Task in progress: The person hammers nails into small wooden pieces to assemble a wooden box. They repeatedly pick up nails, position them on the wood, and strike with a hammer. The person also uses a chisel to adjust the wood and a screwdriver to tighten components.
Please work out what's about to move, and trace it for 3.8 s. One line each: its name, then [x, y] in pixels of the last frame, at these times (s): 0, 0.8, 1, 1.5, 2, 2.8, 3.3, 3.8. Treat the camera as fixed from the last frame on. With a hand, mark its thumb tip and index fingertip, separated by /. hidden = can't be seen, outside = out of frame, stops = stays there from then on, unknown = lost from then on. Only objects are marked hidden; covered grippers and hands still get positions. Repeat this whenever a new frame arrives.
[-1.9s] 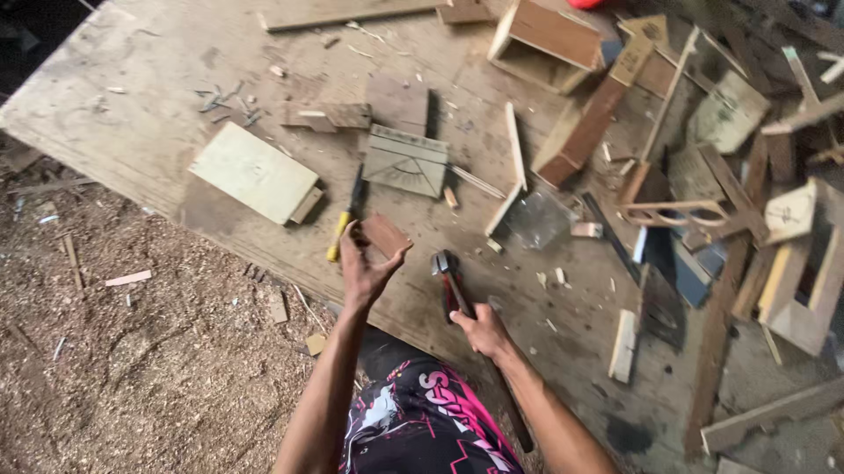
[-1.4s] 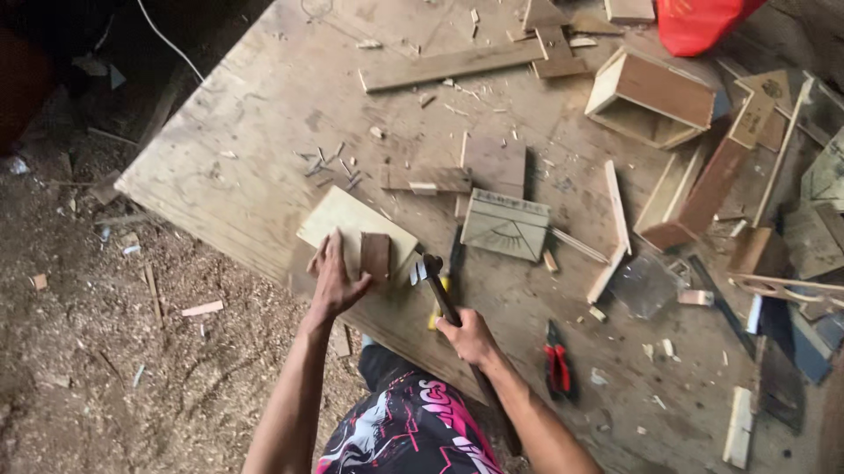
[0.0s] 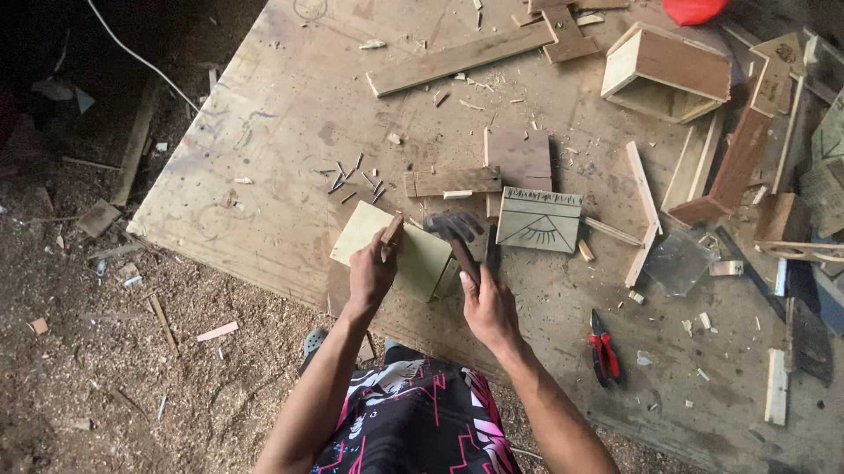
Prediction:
claw hammer with dark handle: [466, 257] [441, 273] [442, 271] [448, 272] [465, 266] [475, 267] [473, 257] [461, 280]
small reddish-brown wood block: [392, 232] [392, 234] [391, 232] [391, 234] [401, 232] [414, 240] [413, 240] [392, 251]
left hand: [393, 247]/[390, 228] [392, 248]/[388, 234] [393, 245]/[388, 233] [391, 245]/[389, 234] [396, 238]/[388, 231] [421, 260]/[397, 232] [421, 259]/[395, 237] [400, 271]/[373, 248]
right hand: [464, 275]/[472, 275] [443, 288]/[451, 285] [440, 287]/[451, 278] [444, 289]/[451, 280] [464, 285]/[472, 285] [475, 281]/[484, 274] [472, 274]/[479, 269] [463, 291]/[470, 289]

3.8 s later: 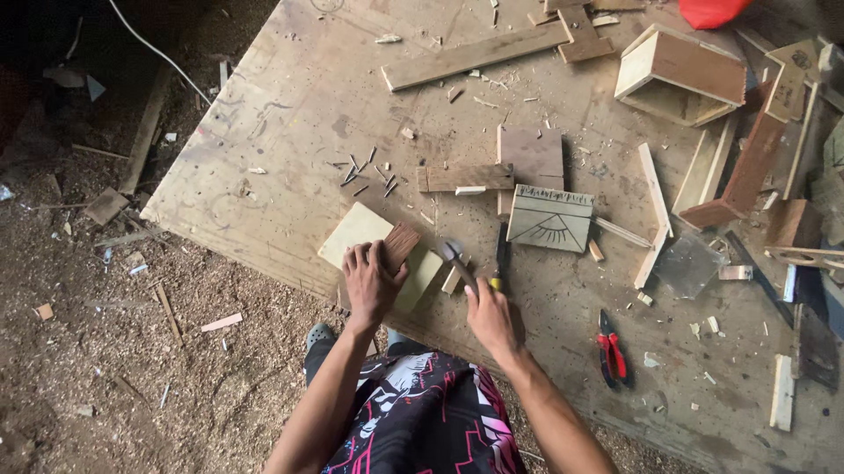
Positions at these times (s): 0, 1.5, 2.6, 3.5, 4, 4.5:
claw hammer with dark handle: [467, 275] [465, 280] [463, 269] [456, 280] [413, 271] [411, 267]
small reddish-brown wood block: [398, 245] [392, 254] [389, 259] [348, 276] stops
left hand: [406, 265]/[379, 241] [380, 292]/[385, 278] [379, 293]/[378, 257] [340, 288]/[315, 253] [331, 299]/[317, 277] [308, 304]/[295, 286]
right hand: [469, 286]/[475, 284] [466, 294]/[473, 293] [460, 282]/[465, 281] [455, 294]/[462, 294] [414, 287]/[424, 281] [414, 279]/[424, 275]

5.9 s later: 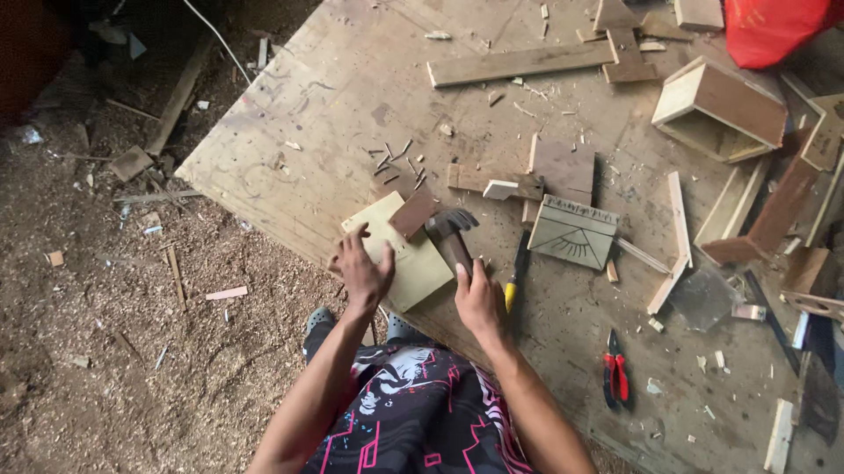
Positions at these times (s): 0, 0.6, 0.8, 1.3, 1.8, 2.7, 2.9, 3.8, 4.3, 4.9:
claw hammer with dark handle: [460, 252] [491, 277] [491, 277] [492, 273] [492, 271] [468, 238] [459, 235] [473, 226] [460, 252] [465, 243]
small reddish-brown wood block: [413, 212] [437, 217] [454, 224] [453, 223] [432, 214] [426, 230] [422, 231] [416, 234] stops
left hand: [387, 246]/[365, 224] [424, 244]/[399, 219] [429, 251]/[411, 231] [410, 234]/[405, 240] [416, 236]/[379, 207] [418, 246]/[405, 234] [419, 251]/[403, 235] [418, 249]/[405, 236] [412, 246]/[389, 195] [416, 246]/[402, 236]
right hand: [460, 269]/[467, 271] [491, 290]/[496, 295] [489, 290]/[495, 297] [491, 287]/[496, 297] [492, 287]/[497, 297] [466, 252]/[473, 255] [460, 244]/[468, 250] [468, 243]/[475, 246] [461, 253]/[468, 248] [466, 247]/[473, 242]

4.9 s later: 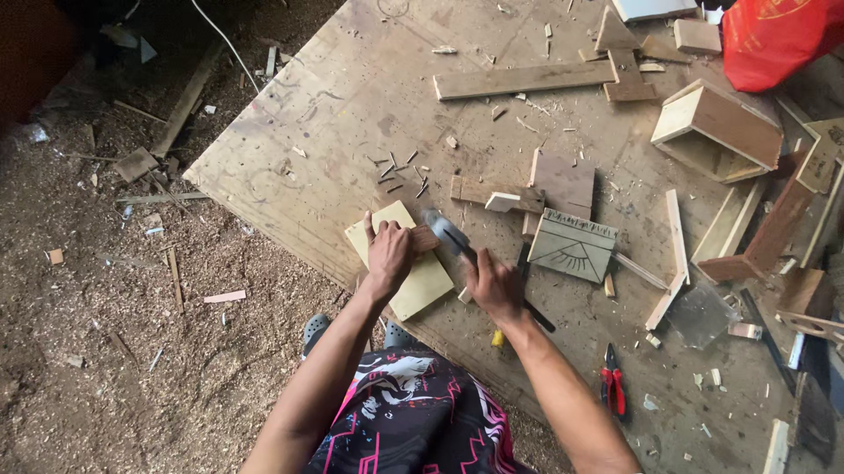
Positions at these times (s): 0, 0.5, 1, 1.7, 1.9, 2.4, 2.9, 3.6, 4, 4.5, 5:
claw hammer with dark handle: [466, 253] [472, 248] [470, 253] [462, 270] [466, 258] [478, 263] [480, 256] [481, 273] [461, 268] [459, 258] [465, 275]
left hand: [416, 253]/[403, 243] [419, 250]/[403, 243] [414, 248]/[402, 243] [418, 247]/[406, 239] [421, 249]/[405, 240] [417, 253]/[405, 245] [408, 249]/[403, 244] [408, 259]/[402, 225] [407, 246]/[405, 243] stops
right hand: [466, 257]/[473, 252] [471, 258]/[478, 257] [470, 266]/[480, 264] [463, 281]/[471, 274] [468, 276]/[476, 272] [473, 275]/[487, 269] [480, 271]/[487, 272] [480, 286]/[486, 288] [462, 266]/[471, 263] [460, 264]/[468, 260] [467, 277]/[476, 271]

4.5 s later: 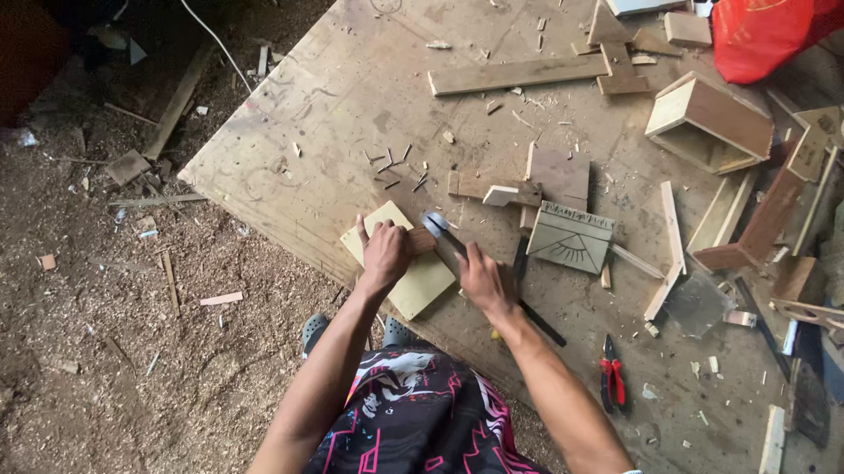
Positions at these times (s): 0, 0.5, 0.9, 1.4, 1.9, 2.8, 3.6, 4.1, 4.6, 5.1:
claw hammer with dark handle: [459, 249] [466, 266] [464, 267] [469, 256] [481, 250] [461, 279] [451, 275] [429, 274] [422, 273] [454, 274]
small reddish-brown wood block: [417, 242] [415, 234] [414, 232] [419, 229] [418, 233] [414, 234] [380, 236] [378, 238] [375, 238] [399, 225]
left hand: [409, 240]/[403, 241] [419, 251]/[399, 237] [414, 246]/[401, 238] [418, 247]/[403, 239] [414, 250]/[403, 239] [393, 268]/[380, 217] [379, 261]/[363, 224] [381, 261]/[371, 222] [379, 259]/[368, 222] [395, 246]/[384, 210]
right hand: [461, 255]/[468, 251] [468, 267]/[477, 261] [470, 273]/[475, 261] [473, 267]/[483, 259] [478, 259]/[487, 262] [464, 292]/[467, 302] [453, 284]/[457, 292] [427, 288]/[436, 294] [420, 284]/[431, 285] [447, 284]/[454, 292]

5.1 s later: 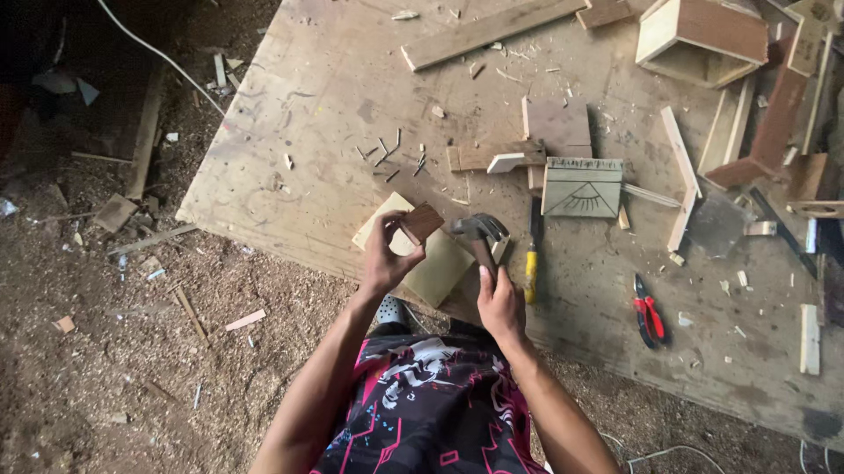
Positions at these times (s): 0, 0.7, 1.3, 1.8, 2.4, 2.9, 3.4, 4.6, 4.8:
claw hammer with dark handle: [485, 257] [489, 259] [487, 243] [478, 239] [472, 245] [483, 239] [490, 244] [484, 234] [481, 237]
left hand: [422, 246]/[401, 213] [427, 234]/[424, 231] [425, 242]/[420, 239] [424, 239]/[424, 228] [421, 243]/[423, 237] [426, 245]/[427, 240] [420, 230]/[409, 223] [431, 241]/[365, 189] [408, 233]/[369, 175]
right hand: [481, 269]/[489, 274] [487, 270]/[493, 276] [485, 254]/[493, 258] [478, 249]/[490, 248] [473, 257]/[484, 253] [482, 252]/[491, 252] [490, 257]/[497, 263] [482, 246]/[493, 242] [480, 248]/[492, 236]

